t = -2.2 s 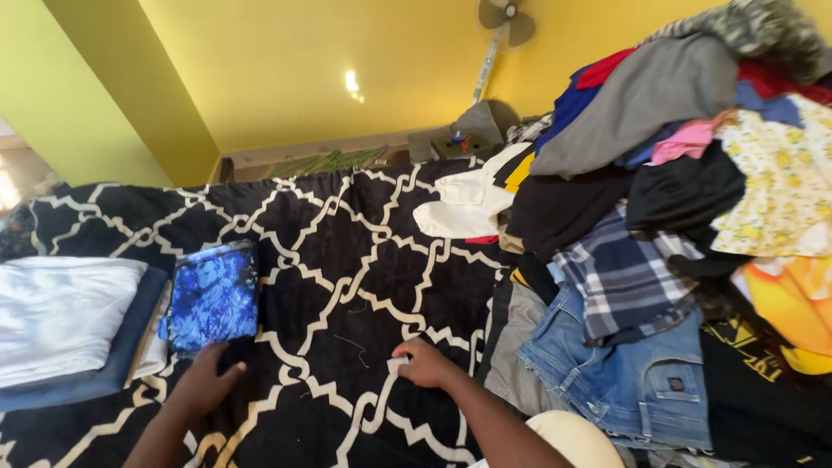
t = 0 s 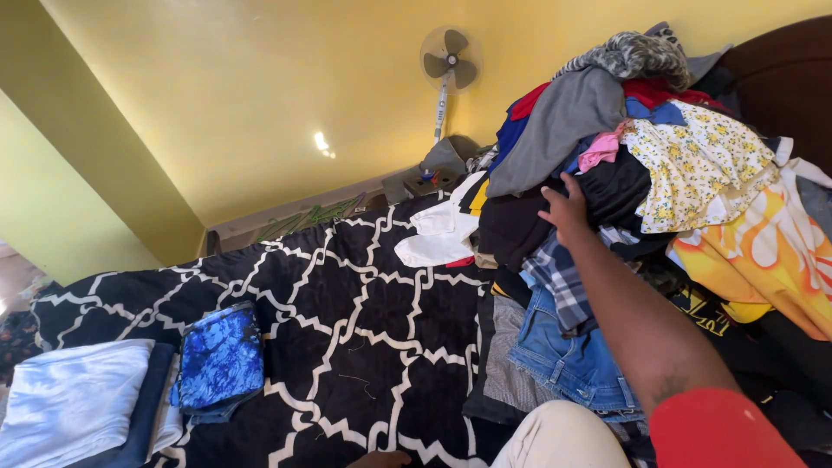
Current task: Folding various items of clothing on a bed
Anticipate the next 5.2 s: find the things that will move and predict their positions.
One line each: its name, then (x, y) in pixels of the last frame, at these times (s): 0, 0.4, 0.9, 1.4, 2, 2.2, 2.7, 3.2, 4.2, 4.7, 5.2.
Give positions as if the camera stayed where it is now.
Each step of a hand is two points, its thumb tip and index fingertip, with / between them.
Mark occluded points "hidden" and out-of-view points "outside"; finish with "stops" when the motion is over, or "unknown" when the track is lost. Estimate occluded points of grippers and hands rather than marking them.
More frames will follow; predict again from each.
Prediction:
blue t-shirt: (654, 114) (628, 124) (605, 88) (598, 163) (598, 163) (598, 163) (598, 163) (598, 163) (599, 156) (626, 148) (672, 41)
right hand: (543, 185)/(563, 173) (555, 174)/(566, 162) (582, 111)/(582, 83) (537, 193)/(534, 156) (580, 206)/(592, 207) (591, 213)/(607, 214) (653, 207)/(625, 215) (710, 175)/(729, 185) (574, 173)/(591, 160) (639, 158)/(652, 140) outside

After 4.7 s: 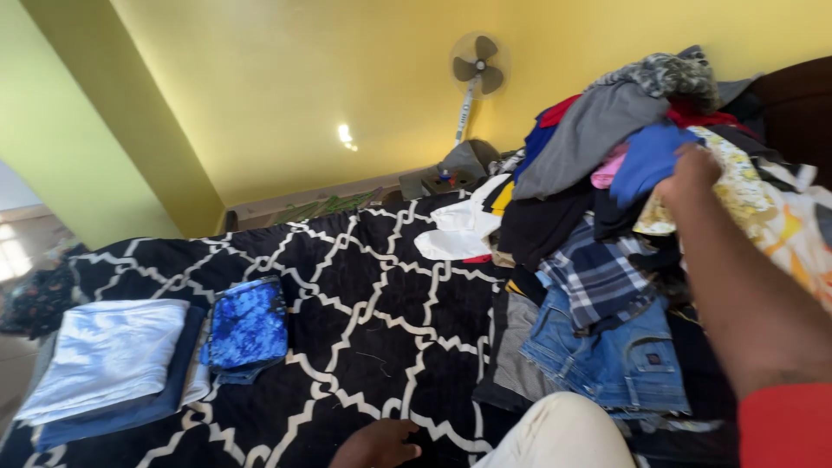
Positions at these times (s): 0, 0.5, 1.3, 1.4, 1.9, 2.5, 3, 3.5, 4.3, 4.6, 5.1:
blue t-shirt: (653, 159) (716, 55) (394, 392) (391, 380) (408, 375) (405, 375) (408, 377) (411, 379) (409, 379) (413, 388) (403, 389)
left hand: (417, 449)/(415, 431) (419, 447)/(416, 426) (345, 347)/(384, 348) (344, 344)/(365, 334) (365, 340)/(371, 356) (364, 352)/(366, 344) (338, 332)/(349, 327) (359, 346)/(363, 338) (363, 364)/(365, 324) (372, 358)/(377, 346) (406, 420)/(422, 390)
right hand: (662, 171)/(677, 155) outside (356, 446)/(366, 445) (366, 432)/(387, 421) (419, 322)/(425, 327) (402, 350)/(405, 314) (423, 334)/(419, 324) (428, 323)/(439, 311) (411, 333)/(402, 327) (392, 374)/(386, 351) (407, 398)/(398, 407)

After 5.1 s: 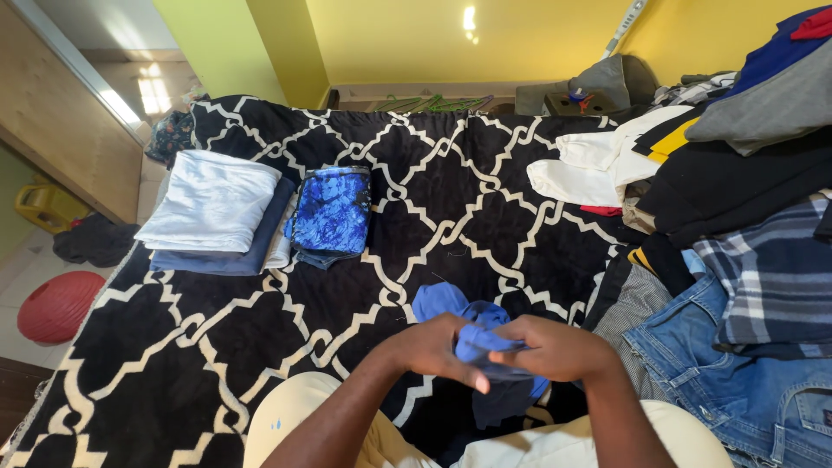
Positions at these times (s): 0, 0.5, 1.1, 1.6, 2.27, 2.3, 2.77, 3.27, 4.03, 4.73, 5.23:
blue t-shirt: (489, 348) (546, 319) (511, 305) (509, 327) (502, 337) (502, 343) (494, 355) (508, 319) outside (553, 95) (512, 298)
left hand: (485, 387)/(509, 356) (472, 331)/(460, 323) (374, 256)/(381, 245) (395, 287)/(389, 290) (394, 294)/(393, 301) (397, 308)/(398, 313) (374, 335)/(375, 317) (319, 255)/(328, 244) outside outside (338, 199)/(352, 189)
right hand: (490, 359)/(475, 363) (641, 269)/(633, 242) (621, 255)/(625, 237) (608, 271)/(606, 267) (601, 301)/(600, 299) (603, 312)/(607, 314) (575, 331)/(569, 318) (607, 272)/(596, 255) unknown

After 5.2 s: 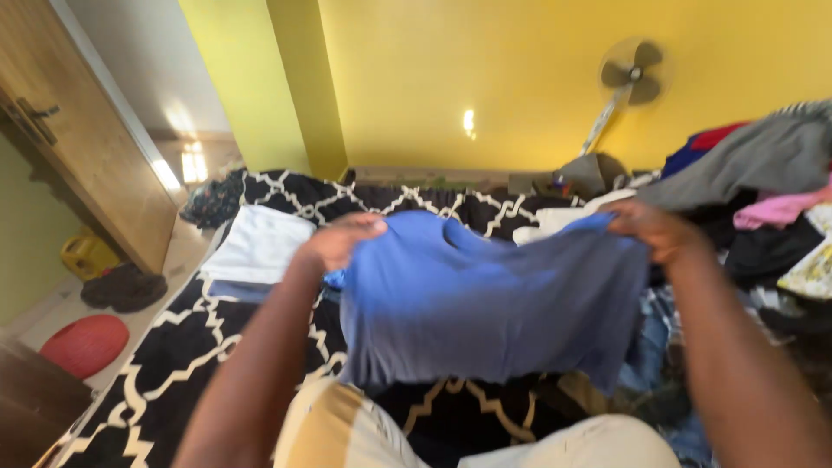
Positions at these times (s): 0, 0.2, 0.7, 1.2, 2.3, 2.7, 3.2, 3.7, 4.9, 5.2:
blue t-shirt: (491, 302) (480, 366) (475, 363) (470, 355) (467, 354) (468, 353) (466, 352) (464, 353) (464, 341) (466, 338)
left hand: (378, 228)/(385, 225) (406, 291)/(405, 295) (411, 322)/(413, 324) (434, 303)/(439, 300) (468, 337)/(466, 317) (466, 315)/(462, 313) (463, 327)/(457, 316) (461, 323)/(455, 313) (458, 324)/(478, 310) (471, 336)/(486, 339)
right hand: (602, 227)/(592, 222) (545, 287)/(552, 290) (527, 313)/(527, 315) (514, 303)/(515, 303) (476, 327)/(471, 319) (483, 325)/(477, 317) (473, 326)/(464, 315) (470, 332)/(466, 320) (490, 361)/(461, 325) (491, 377)/(462, 344)

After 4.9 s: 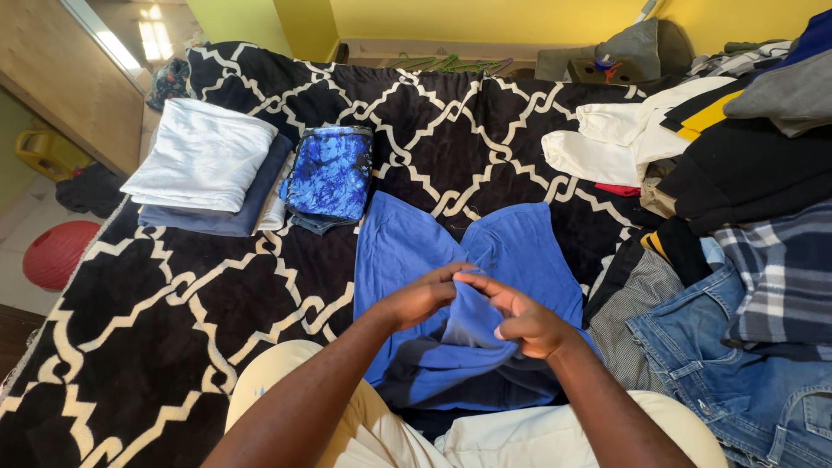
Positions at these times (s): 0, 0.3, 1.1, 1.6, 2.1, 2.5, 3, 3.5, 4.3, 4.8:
blue t-shirt: (468, 312) (470, 313) (469, 309) (469, 305) (471, 305) (471, 303) (472, 301) (466, 297) (461, 288) (461, 286)
left hand: (460, 293)/(491, 270) (478, 316)/(498, 314) (459, 248)/(463, 250) (449, 254)/(458, 268) (452, 253)/(469, 302) (453, 255)/(474, 279) (452, 270)/(471, 278) (449, 247)/(453, 239) (457, 252)/(464, 254) (441, 251)/(449, 250)
right hand: (502, 340)/(464, 286) (502, 369)/(465, 317) (525, 308)/(498, 284) (534, 298)/(512, 271) (533, 297)/(510, 258) (533, 303)/(510, 263) (538, 302)/(519, 266) (519, 290)/(497, 269) (485, 282)/(485, 272) (510, 276)/(502, 277)

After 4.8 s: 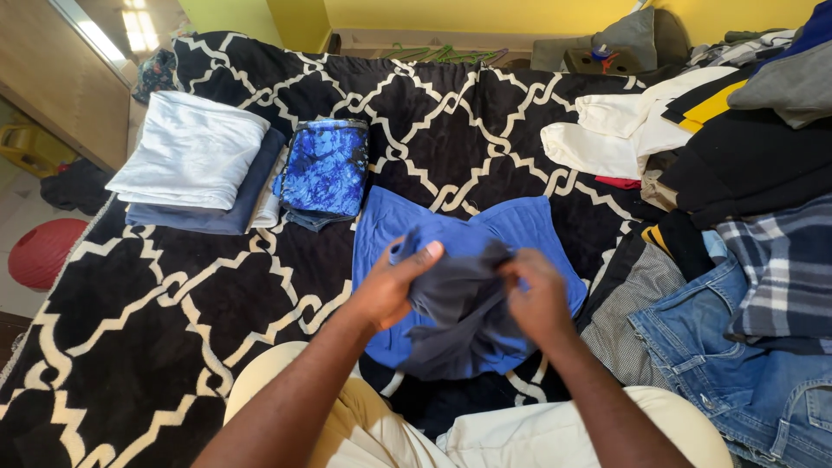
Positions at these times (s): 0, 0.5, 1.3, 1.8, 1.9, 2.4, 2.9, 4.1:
left hand: (441, 251)/(449, 250) (415, 227)/(429, 224) (368, 200)/(370, 199) (382, 201)/(381, 201) (382, 201)/(378, 201) (373, 200)/(354, 205) (376, 198)/(375, 203) (366, 203)/(376, 200)
right hand: (510, 274)/(502, 275) (525, 275)/(527, 265) (525, 273)/(532, 258) (472, 319)/(470, 306) (469, 317)/(465, 311) (494, 292)/(489, 298) (477, 326)/(475, 318) (534, 294)/(554, 284)

